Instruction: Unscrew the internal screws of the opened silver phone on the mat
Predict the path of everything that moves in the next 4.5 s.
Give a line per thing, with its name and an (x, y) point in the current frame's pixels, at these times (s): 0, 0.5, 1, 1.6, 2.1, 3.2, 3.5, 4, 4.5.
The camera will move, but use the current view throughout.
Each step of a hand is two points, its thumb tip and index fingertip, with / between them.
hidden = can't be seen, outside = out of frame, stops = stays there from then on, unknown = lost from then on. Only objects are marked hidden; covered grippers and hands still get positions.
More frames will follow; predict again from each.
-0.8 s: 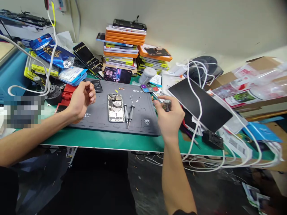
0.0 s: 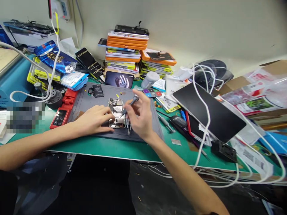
gray precision screwdriver: (130, 105) (126, 109) (118, 105) (116, 104) (115, 107) (115, 109) (118, 106) (122, 104) (119, 106)
left hand: (114, 129)/(112, 119) (116, 129)/(107, 117) (106, 116)/(105, 116) (107, 116)/(104, 115) (107, 116)/(105, 116) (111, 117)/(106, 116) (111, 118)/(106, 115) (111, 117)/(106, 117) (111, 117)/(106, 118)
right hand: (129, 106)/(133, 90) (122, 112)/(126, 97) (115, 110)/(117, 95) (114, 110)/(113, 97) (115, 112)/(111, 99) (119, 112)/(113, 96) (116, 111)/(118, 94) (120, 110)/(125, 91) (118, 112)/(119, 94)

